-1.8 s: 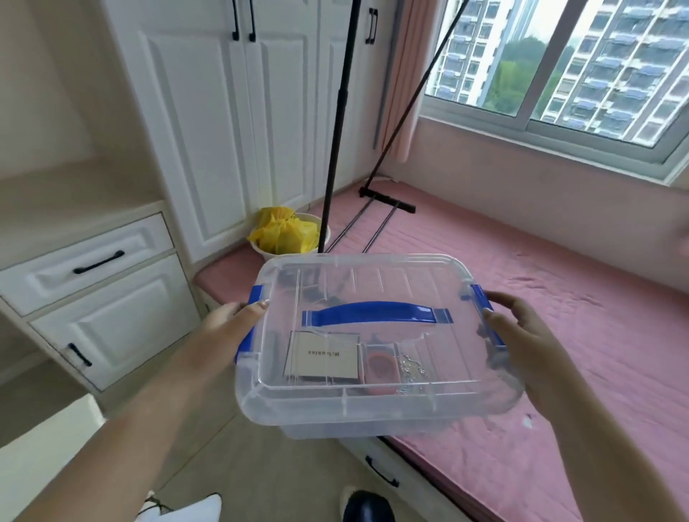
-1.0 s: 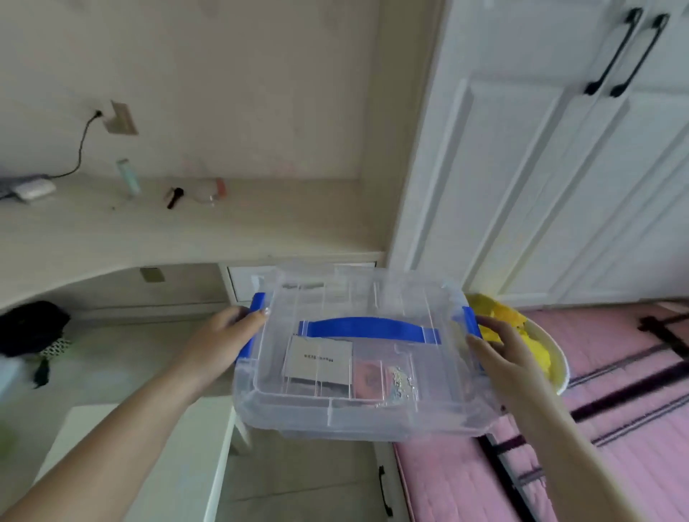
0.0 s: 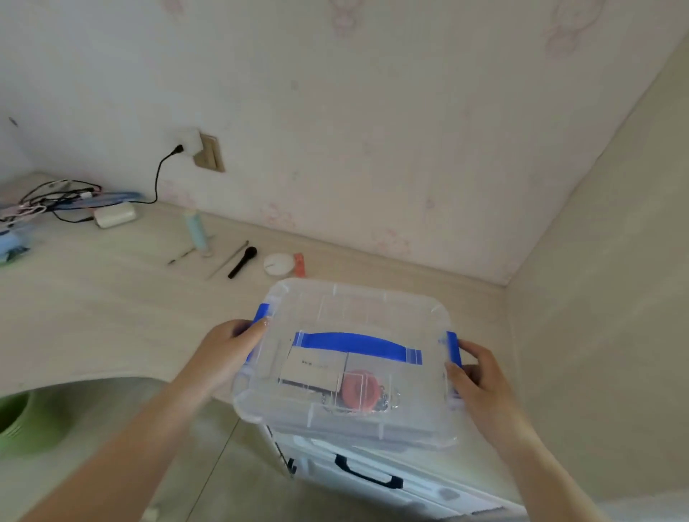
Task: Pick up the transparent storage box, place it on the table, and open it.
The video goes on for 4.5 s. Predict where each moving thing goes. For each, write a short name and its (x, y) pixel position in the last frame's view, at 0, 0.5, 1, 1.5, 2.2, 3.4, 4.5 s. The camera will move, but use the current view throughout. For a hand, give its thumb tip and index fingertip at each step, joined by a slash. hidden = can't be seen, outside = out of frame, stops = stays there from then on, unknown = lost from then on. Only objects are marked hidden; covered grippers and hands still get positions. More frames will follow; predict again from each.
transparent storage box with blue latches: (351, 371) (378, 330) (381, 324) stops
transparent lid with blue handle: (353, 353) (382, 316) (385, 313) (384, 315) (381, 311) (407, 219) (402, 246)
cream rectangular palette with black edges: (313, 369) (347, 332) stops
round pink blush compact: (361, 391) (385, 354) stops
ornate silver and blue oblong palette: (383, 400) (403, 366) stops
left hand: (267, 319)/(251, 351) (315, 279)/(303, 303) (317, 277)/(322, 289) (296, 291)/(292, 307) (309, 321)/(302, 284) (338, 171)/(336, 187) (357, 216)/(356, 206)
right hand: (447, 363)/(449, 342) (459, 331)/(460, 318) (464, 328)/(457, 314) (471, 329)/(455, 323) (440, 355)/(462, 322) (460, 228)/(485, 211) (451, 244)/(466, 231)

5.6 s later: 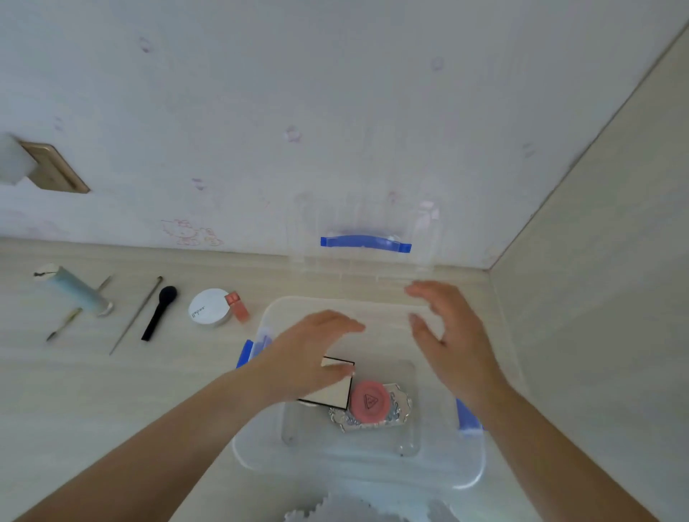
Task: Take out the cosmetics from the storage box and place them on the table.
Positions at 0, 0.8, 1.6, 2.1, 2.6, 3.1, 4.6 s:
cream rectangular palette with black edges: (332, 384) (336, 379) (303, 345) (83, 432) (12, 399) (34, 387) (26, 390)
round pink blush compact: (370, 400) (358, 403) (368, 370) (169, 414) (59, 392) (67, 392) (74, 391)
left hand: (360, 361)/(368, 319) (314, 387)/(328, 347) (320, 380)/(281, 322) (105, 442)/(56, 461) (12, 412)/outside (39, 400)/(5, 374) (335, 375)/(347, 339)
right hand: (411, 313)/(402, 286) (358, 426)/(362, 373) (358, 383)/(342, 321) (133, 442)/(142, 380) (32, 410)/(55, 372) (51, 407)/(67, 361) (368, 388)/(362, 344)

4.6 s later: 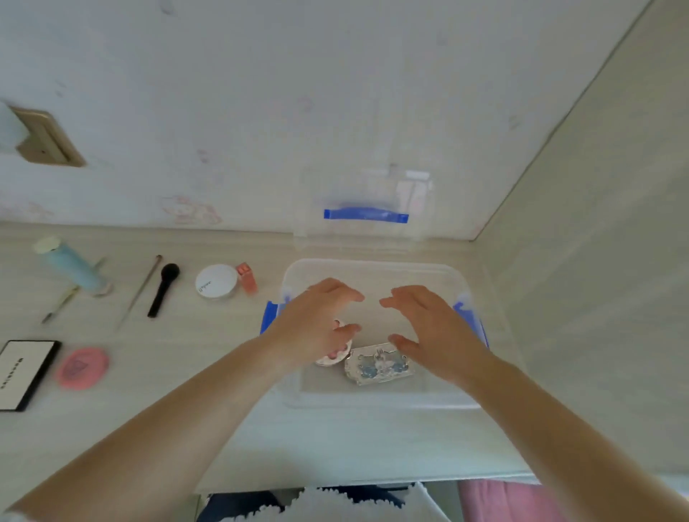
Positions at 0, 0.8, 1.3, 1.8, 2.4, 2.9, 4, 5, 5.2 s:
round pink and white cake-style compact: (335, 350) (341, 350) (351, 315) (260, 253) (124, 340) (156, 363) (159, 356) hidden hidden
ornate silver and blue oblong palette: (379, 364) (365, 367) (387, 325) (322, 274) (151, 307) (200, 353) (204, 359) (208, 354) (208, 354)
left hand: (358, 323)/(366, 292) (333, 349)/(341, 325) (350, 333)/(355, 286) (272, 281)/(263, 210) (125, 365)/(126, 305) (154, 385)/(160, 330) (173, 359)/(161, 313) (297, 213)/(282, 187) (308, 207)/(284, 184)
right hand: (388, 334)/(378, 297) (390, 363)/(371, 338) (407, 342)/(388, 301) (311, 311)/(320, 253) (130, 338)/(184, 291) (179, 374)/(231, 347) (194, 350)/(247, 339) (409, 214)/(413, 203) (423, 208)/(442, 192)

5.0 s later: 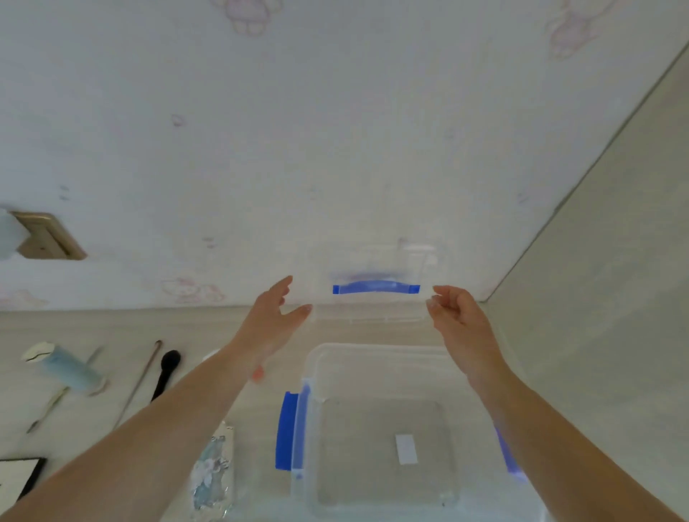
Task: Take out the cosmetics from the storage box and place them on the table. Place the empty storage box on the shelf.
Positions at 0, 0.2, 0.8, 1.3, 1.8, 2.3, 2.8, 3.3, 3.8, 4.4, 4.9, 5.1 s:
transparent storage box with blue latches: (404, 436) (404, 436) (404, 436) (404, 436) (404, 436) (404, 436) (404, 436) (404, 436) (404, 436) (409, 442) (412, 441) (436, 406)
transparent lid with blue handle: (376, 283) (376, 283) (381, 277) (412, 326) (417, 406) (416, 432) (406, 421) (409, 422) (409, 422) (411, 424) (413, 404) (438, 348)
left hand: (309, 302)/(291, 272) (319, 290)/(292, 265) (310, 298)/(302, 264) (293, 353)/(309, 316) (275, 437)/(312, 431) (294, 464)/(317, 471) (310, 430)/(290, 421) (312, 421)/(309, 445) (312, 422)/(303, 451) (317, 422)/(318, 423) (319, 435)/(318, 408) (341, 363)/(306, 309)
right hand: (428, 300)/(431, 288) (438, 285)/(454, 265) (455, 289)/(460, 268) (522, 351)/(525, 329) (549, 452)/(533, 434) (534, 478)/(523, 450) (506, 442)/(494, 435) (505, 438)/(498, 433) (508, 440)/(505, 446) (508, 441)/(496, 423) (535, 435)/(498, 405) (627, 416)/(535, 352)

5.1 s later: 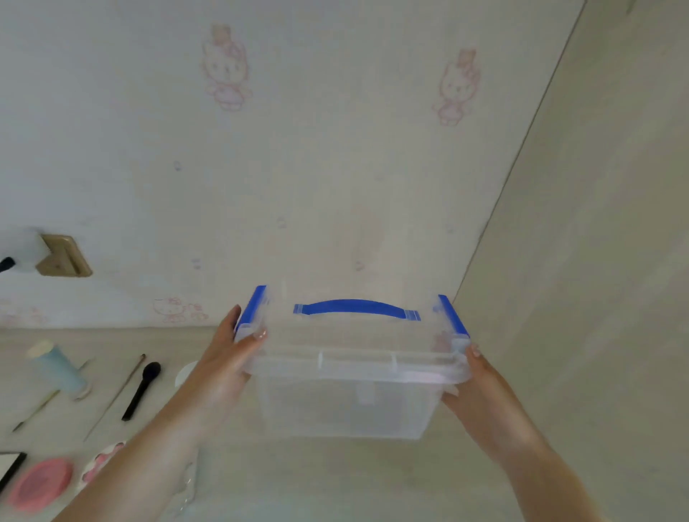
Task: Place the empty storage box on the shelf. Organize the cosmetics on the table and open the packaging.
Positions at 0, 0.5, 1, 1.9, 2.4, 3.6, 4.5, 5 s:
transparent storage box with blue latches: (353, 366) (369, 217) outside hidden hidden outside hidden hidden
transparent lid with blue handle: (355, 321) (377, 126) outside hidden hidden hidden hidden hidden
left hand: (275, 322)/(261, 298) (219, 179)/(221, 78) unknown
right hand: (466, 348)/(432, 327) (547, 200)/(489, 148) unknown

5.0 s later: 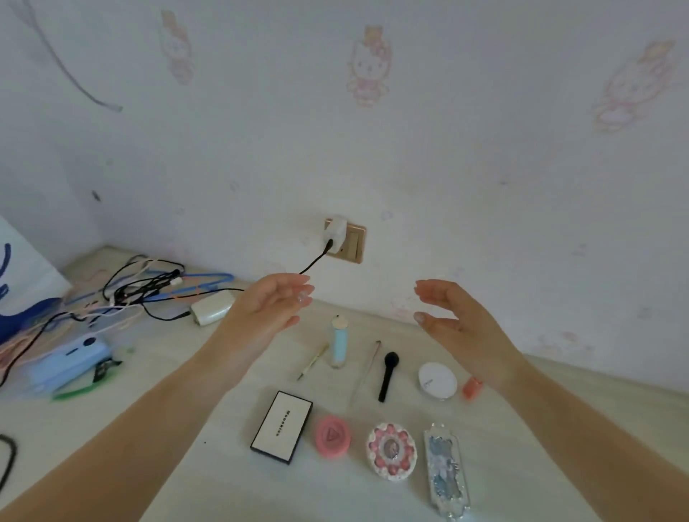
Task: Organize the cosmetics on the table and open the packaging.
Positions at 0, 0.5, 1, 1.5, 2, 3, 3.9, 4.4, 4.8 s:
round white powder compact: (437, 380) (437, 380) (437, 380) (437, 380) (428, 384) (349, 399) (250, 383) stops
left hand: (308, 297)/(314, 280) (318, 322)/(326, 312) (363, 375)/(368, 370) (400, 389)/(410, 369) (404, 375)/(417, 364) (339, 389)/(358, 382) (238, 372)/(255, 357) (230, 372)/(242, 355) (230, 372)/(236, 358)
right hand: (416, 312)/(415, 281) (387, 347)/(390, 322) (388, 392)/(390, 367) (431, 402)/(422, 358) (424, 399)/(422, 367) (331, 399)/(327, 367) (234, 380)/(235, 367) (231, 375)/(224, 359) (228, 382)/(220, 358)

